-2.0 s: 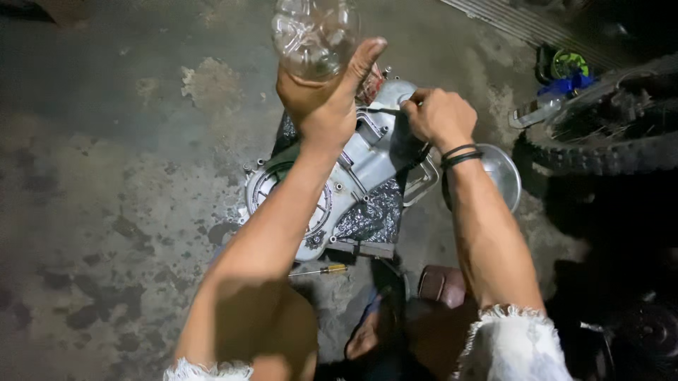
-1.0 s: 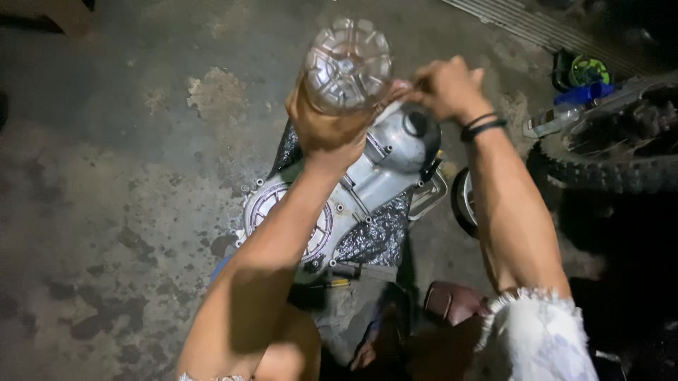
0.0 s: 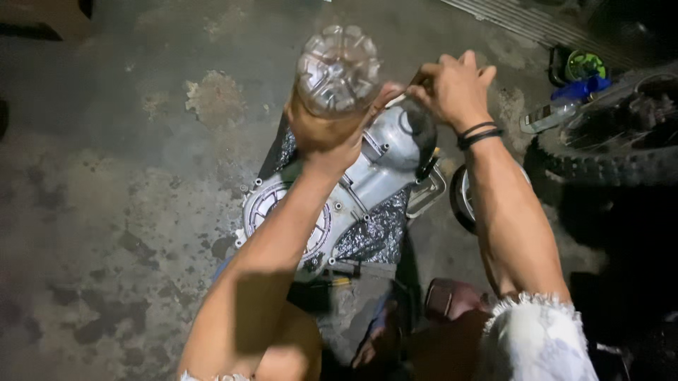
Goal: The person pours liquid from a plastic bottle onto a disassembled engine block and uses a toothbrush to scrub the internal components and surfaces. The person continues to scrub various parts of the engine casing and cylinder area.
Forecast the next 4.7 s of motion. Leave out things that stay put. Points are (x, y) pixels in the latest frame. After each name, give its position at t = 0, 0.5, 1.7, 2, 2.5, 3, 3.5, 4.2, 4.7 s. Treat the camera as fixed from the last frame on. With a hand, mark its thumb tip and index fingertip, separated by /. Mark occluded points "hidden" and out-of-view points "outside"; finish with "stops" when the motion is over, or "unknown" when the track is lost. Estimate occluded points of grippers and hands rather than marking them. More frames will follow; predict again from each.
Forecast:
clear plastic bottle with red cap: (339, 85) (350, 85) (412, 121) (406, 126) (420, 121) (420, 130) (409, 116) (395, 121) (387, 136)
white toothbrush: (403, 96) (410, 103) (442, 159) (433, 169) (438, 159) (443, 148) (425, 167) (429, 164) (428, 174)
left hand: (381, 106)/(318, 74) (379, 109)/(328, 80) (451, 142)/(427, 116) (443, 135)/(392, 102) (438, 153)/(399, 109) (458, 148)/(429, 116) (436, 129)/(402, 96) (406, 160)/(375, 116) (419, 161)/(386, 121)
right hand: (405, 100)/(414, 88) (411, 110)/(422, 103) (447, 167)/(461, 167) (444, 155)/(450, 151) (442, 155)/(441, 149) (448, 145)/(461, 131) (434, 164)/(451, 154) (435, 164)/(449, 168) (443, 167)/(457, 172)

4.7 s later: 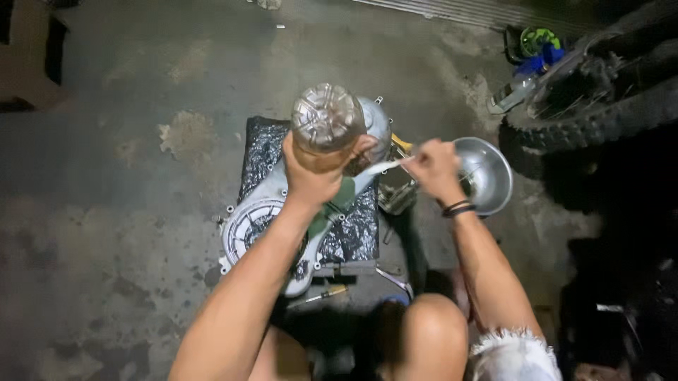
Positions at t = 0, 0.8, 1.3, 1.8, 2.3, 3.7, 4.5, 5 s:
clear plastic bottle with red cap: (332, 134) (396, 182) (444, 149) (464, 142) (473, 155) (500, 187) (445, 191) (392, 202)
white toothbrush: (394, 164) (446, 184) (437, 188) (482, 174) (493, 191) (531, 219) (440, 185) (385, 207)
silver metal engine casing: (309, 196) (309, 196) (309, 196) (325, 188) (324, 189) (322, 193) (310, 203) (300, 205)
left hand: (367, 152)/(327, 121) (417, 197)/(405, 137) (328, 111)/(312, 94) (310, 152)/(291, 138) (310, 147)/(293, 137) (295, 199)/(270, 220) (306, 211)/(288, 238) (396, 231)/(381, 182)
right hand: (407, 155)/(421, 157) (386, 193)/(402, 182) (428, 146)/(437, 149) (443, 130)/(475, 144) (460, 148)/(481, 143) (498, 181)/(514, 169) (418, 183)/(439, 173) (391, 197)/(429, 197)

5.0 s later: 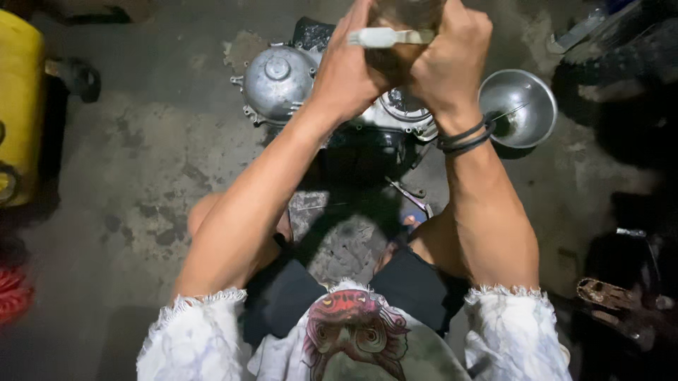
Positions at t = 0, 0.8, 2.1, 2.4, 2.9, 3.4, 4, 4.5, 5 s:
clear plastic bottle with red cap: (400, 32) outside outside outside outside outside (346, 6) (296, 16) (260, 24)
white toothbrush: (394, 37) (449, 71) (431, 70) (424, 100) (412, 135) (397, 114) (397, 132) (390, 135) (342, 116)
left hand: (403, 68)/(391, 7) outside outside (408, 8)/outside (389, 2)/outside (385, 18)/outside (387, 23)/outside (340, 22)/outside (301, 35)/outside
right hand: (399, 24)/(432, 28) (411, 86)/(406, 80) (419, 84)/(418, 81) (433, 110)/(432, 118) (424, 142)/(431, 143) (397, 123)/(399, 121) (401, 144)/(404, 144) (400, 134)/(406, 136) (349, 118)/(356, 120)

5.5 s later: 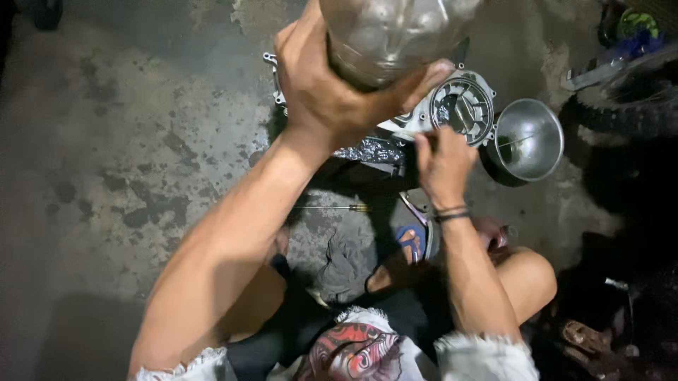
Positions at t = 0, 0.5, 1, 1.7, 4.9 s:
clear plastic bottle with red cap: (387, 42) (359, 43) (352, 56) (319, 62) hidden
white toothbrush: (405, 133) (405, 134) (392, 133) (373, 131) (316, 124)
left hand: (441, 80)/(373, 6) (416, 81)/(351, 12) (401, 89)/(334, 7) (369, 90)/(304, 19) unknown
right hand: (413, 137)/(424, 141) (415, 139)/(428, 146) (371, 128)/(382, 130) (386, 135)/(402, 146) (333, 140)/(337, 144)

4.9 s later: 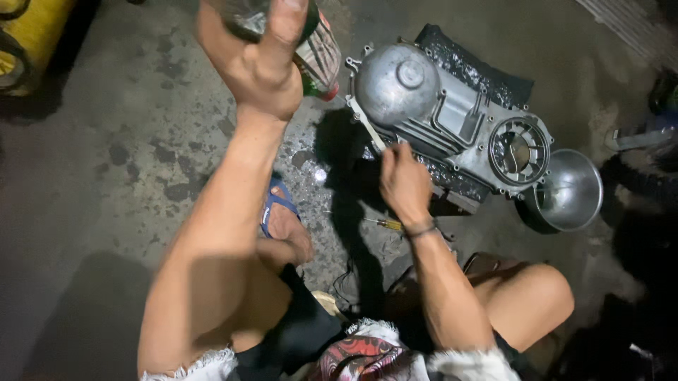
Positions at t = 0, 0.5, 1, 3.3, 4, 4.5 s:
clear plastic bottle with red cap: hidden (281, 18) (286, 14) (249, 3) (241, 1) (238, 1)
white toothbrush: (372, 132) (375, 137) (361, 116) (368, 92) (368, 92) (409, 83)
right hand: (385, 150)/(387, 155) (391, 154)/(390, 171) (379, 137)/(384, 145) (404, 66)/(410, 80) (398, 79)/(415, 96) (414, 84)/(438, 93)

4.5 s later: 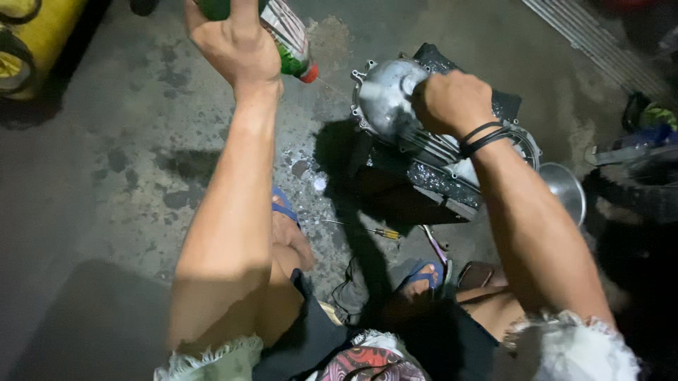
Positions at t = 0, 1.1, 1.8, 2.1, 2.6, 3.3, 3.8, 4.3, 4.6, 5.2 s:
clear plastic bottle with red cap: (260, 13) (313, 13) (338, 54) (327, 43) (351, 53) (359, 28) (382, 32) (417, 43) (432, 46) (452, 62)
white toothbrush: (411, 95) (442, 149) (452, 168) (437, 154) (430, 153) (463, 169) (467, 172) (466, 169) (438, 150) (443, 159)
left hand: outside outside (361, 36)/(354, 50) (356, 38)/(290, 21) (375, 39)/(351, 15) (386, 28)/(352, 9) (407, 25)/(378, 5) (450, 41)/(426, 33) (467, 45)/(443, 28) (485, 69)/(457, 69)
right hand: (416, 96)/(438, 105) (463, 156)/(473, 161) (467, 178)/(472, 183) (452, 162)/(457, 174) (448, 159)/(453, 171) (477, 172)/(480, 186) (482, 173)/(489, 192) (480, 175)/(484, 189) (460, 157)/(458, 165) (466, 170)/(466, 179)

